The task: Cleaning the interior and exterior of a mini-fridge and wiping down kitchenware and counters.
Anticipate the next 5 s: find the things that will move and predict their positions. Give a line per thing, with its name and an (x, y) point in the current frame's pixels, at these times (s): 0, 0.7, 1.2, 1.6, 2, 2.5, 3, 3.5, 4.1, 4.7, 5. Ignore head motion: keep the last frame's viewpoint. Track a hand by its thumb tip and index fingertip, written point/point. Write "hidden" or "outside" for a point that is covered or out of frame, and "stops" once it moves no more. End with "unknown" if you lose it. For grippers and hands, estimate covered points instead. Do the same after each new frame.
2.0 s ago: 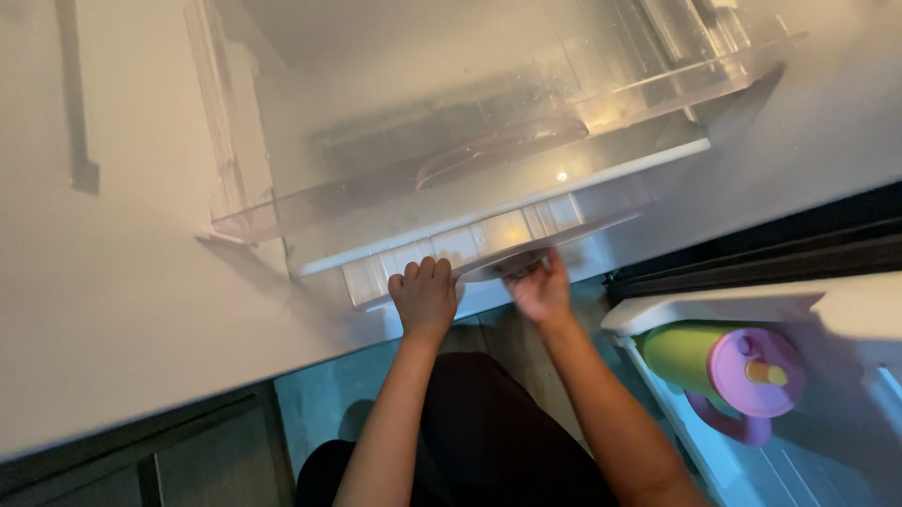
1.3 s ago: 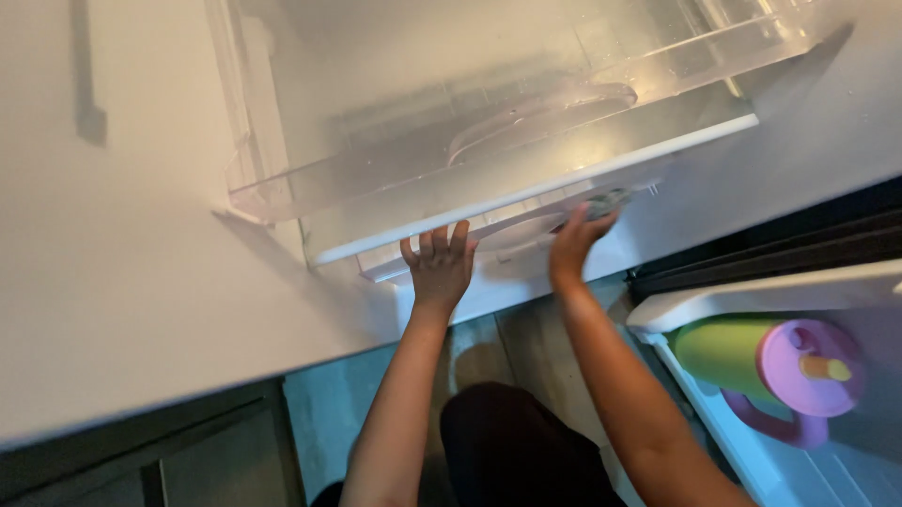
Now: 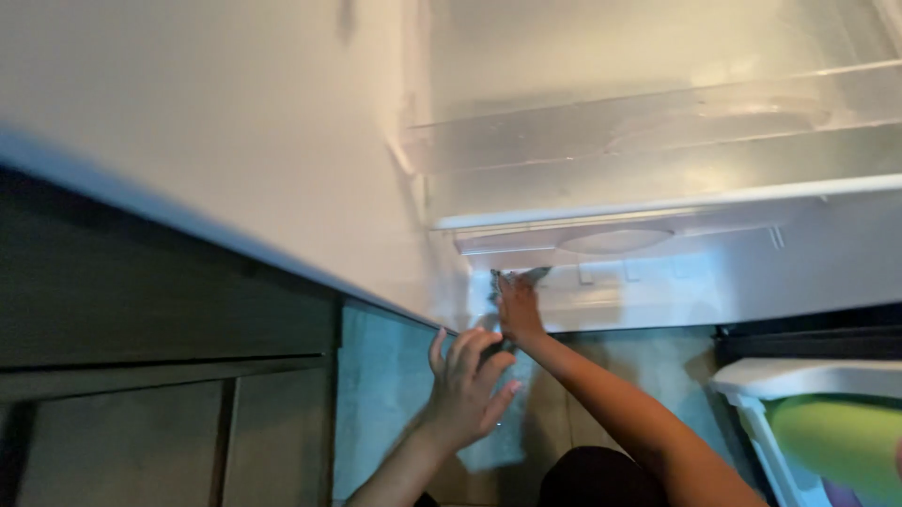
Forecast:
green checked cloth: (516, 282) outside hidden hidden hidden hidden hidden hidden hidden hidden hidden
right hand: (497, 300)/(498, 277) outside unknown

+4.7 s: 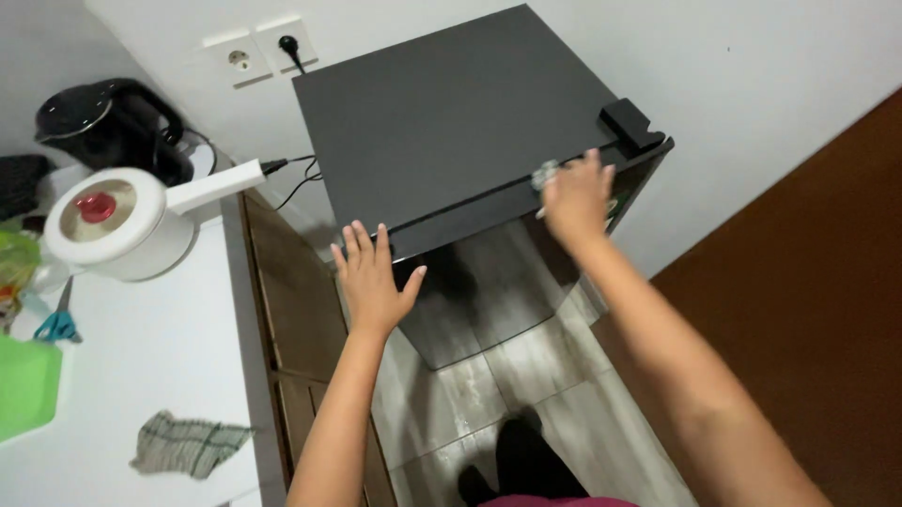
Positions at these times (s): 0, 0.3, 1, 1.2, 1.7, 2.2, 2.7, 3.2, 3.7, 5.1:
black mini-fridge door: (500, 261) (500, 262) (503, 231) stops
green checked cloth: (547, 180) (467, 230) (403, 199) (397, 162) (314, 178) (320, 142) (344, 139) (462, 113) (527, 125) (274, 389)
left hand: (421, 268)/(377, 228) (414, 267)/(372, 232) (385, 277)/(341, 251) (380, 282)/(339, 262) (376, 242)/(332, 227) (376, 231)/(332, 217) (381, 242)/(343, 227) (497, 204)/(474, 175) (489, 234)/(468, 206) (313, 433)/(257, 430)
right hand: (550, 183)/(561, 175) (483, 222)/(483, 200) (415, 207)/(390, 181) (400, 179)/(380, 148) (321, 190)/(296, 169) (304, 130)/(287, 117) (353, 139)/(334, 115) (470, 115)/(463, 83) (532, 125)/(529, 94) (283, 395)/(264, 384)

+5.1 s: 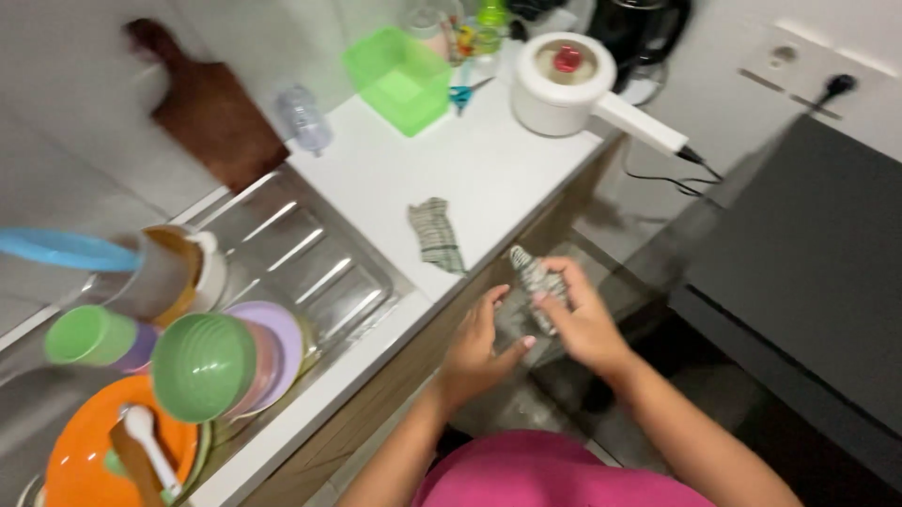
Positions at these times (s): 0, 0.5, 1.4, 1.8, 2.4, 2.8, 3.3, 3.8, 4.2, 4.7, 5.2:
green checked cloth: (540, 284) (419, 284) (394, 166) (413, 137) (417, 165) (441, 149) (390, 216) (199, 390) (9, 483) outside outside
left hand: (527, 340)/(507, 291) (391, 322)/(387, 319) (383, 159)/(389, 164) (389, 185)/(387, 190) (407, 160)/(427, 163) (435, 150)/(463, 151) (376, 214)/(401, 214) (172, 385)/(207, 391) (43, 478)/(57, 483) outside outside
right hand: (539, 295)/(539, 274) (450, 240)/(444, 234) (423, 180)/(411, 170) (426, 149)/(411, 134) (462, 159)/(451, 145) (456, 110)/(404, 127) (371, 195)/(370, 212) (236, 375)/(162, 386) (17, 461)/(3, 453) outside outside

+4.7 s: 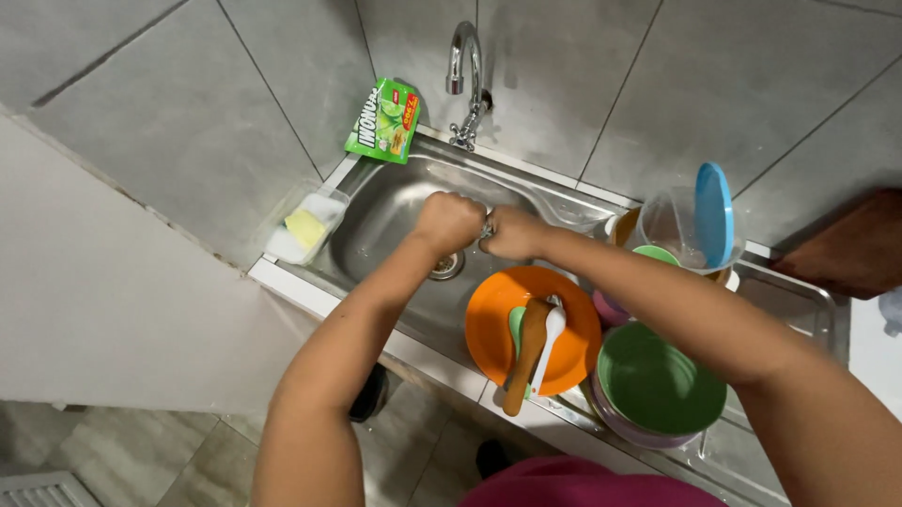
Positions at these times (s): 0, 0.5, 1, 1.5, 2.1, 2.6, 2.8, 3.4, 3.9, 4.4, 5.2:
green checked cloth: (486, 225) (471, 222) (449, 198) (437, 247) (565, 264) (786, 379) (875, 415) outside outside outside outside
left hand: (472, 221)/(469, 222) (462, 210)/(460, 207) (440, 212)/(431, 201) (423, 233)/(443, 261) (542, 265)/(548, 250) (674, 342)/(670, 344) (789, 381)/(779, 369) outside outside outside outside
right hand: (485, 246)/(491, 244) (461, 241)/(474, 241) (447, 208)/(464, 189) (472, 218)/(470, 215) (608, 301)/(609, 265) (858, 380)/(836, 378) outside/(900, 386) outside outside outside outside

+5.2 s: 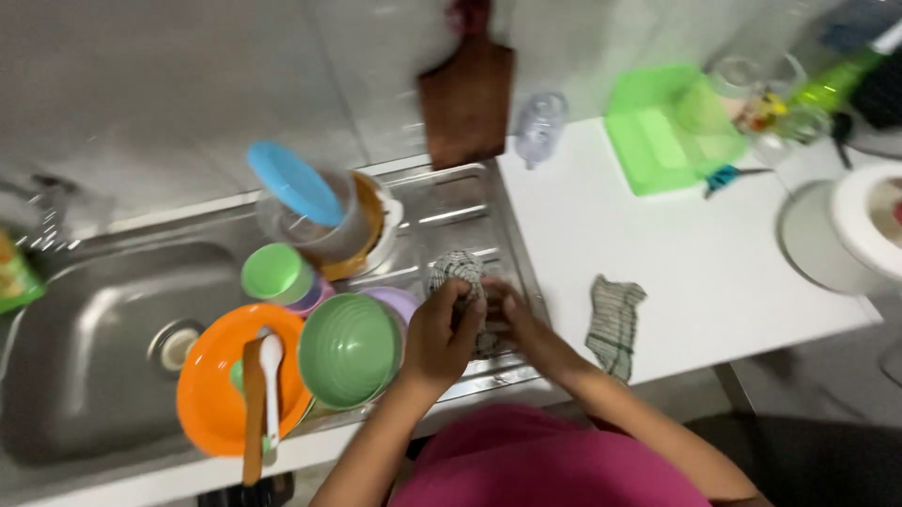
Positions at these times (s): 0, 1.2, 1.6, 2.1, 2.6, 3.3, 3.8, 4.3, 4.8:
green checked cloth: (462, 289) (552, 274) (548, 256) (516, 266) (490, 301) (490, 305) (475, 332) (478, 343) (488, 337)
green checked cloth: (613, 324) (605, 301) (604, 275) (688, 248) (589, 175) (523, 171) (535, 149) (534, 130) (550, 169)
clear plastic blender cup: (540, 128) (540, 128) (540, 128) (540, 128) (540, 128) (540, 128) (587, 111) (595, 115) (595, 115)
left hand: (477, 301)/(468, 297) (540, 288)/(532, 288) (543, 266)/(535, 267) (509, 278)/(500, 275) (482, 316)/(472, 312) (488, 321)/(481, 320) (472, 348)/(466, 346) (477, 360)/(467, 361) (486, 354)/(477, 352)
right hand: (511, 298)/(481, 288) (636, 327)/(635, 305) (624, 332)/(616, 301) (692, 260)/(698, 234) (590, 189)/(595, 162) (525, 182)/(527, 156) (530, 160)/(542, 134) (531, 145)/(537, 121) (552, 186)/(543, 163)

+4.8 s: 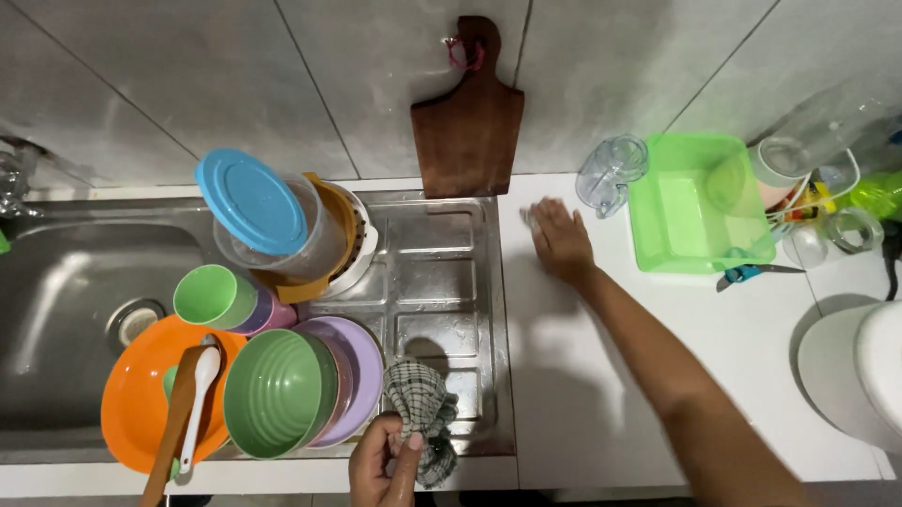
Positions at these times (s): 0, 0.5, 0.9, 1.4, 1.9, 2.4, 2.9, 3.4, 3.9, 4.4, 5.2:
green checked cloth: (421, 414) (417, 414) (419, 418) (402, 433) (405, 457) (428, 467) (506, 410) (561, 384) (622, 362) (549, 381) (568, 396)
green checked cloth: (534, 217) (530, 261) (483, 340) (533, 318) (590, 366) (586, 406) (753, 340) (734, 284) (730, 309) (764, 288) (732, 374)
left hand: (415, 436)/(406, 430) (410, 434)/(402, 433) (408, 438)/(401, 434) (396, 452)/(389, 447) (396, 472)/(388, 469) (411, 480)/(407, 472) (489, 423)/(486, 419) (547, 394)/(543, 388) (606, 375)/(601, 370) (538, 393)/(534, 388) (553, 405)/(546, 400)
right hand: (532, 237)/(527, 210) (534, 282)/(519, 259) (496, 365)/(486, 333) (532, 341)/(537, 313) (574, 387)/(590, 358) (582, 420)/(589, 388) (748, 352)/(768, 329) (721, 300)/(735, 278) (737, 324)/(742, 295) (745, 298)/(780, 283) (712, 383)/(746, 367)

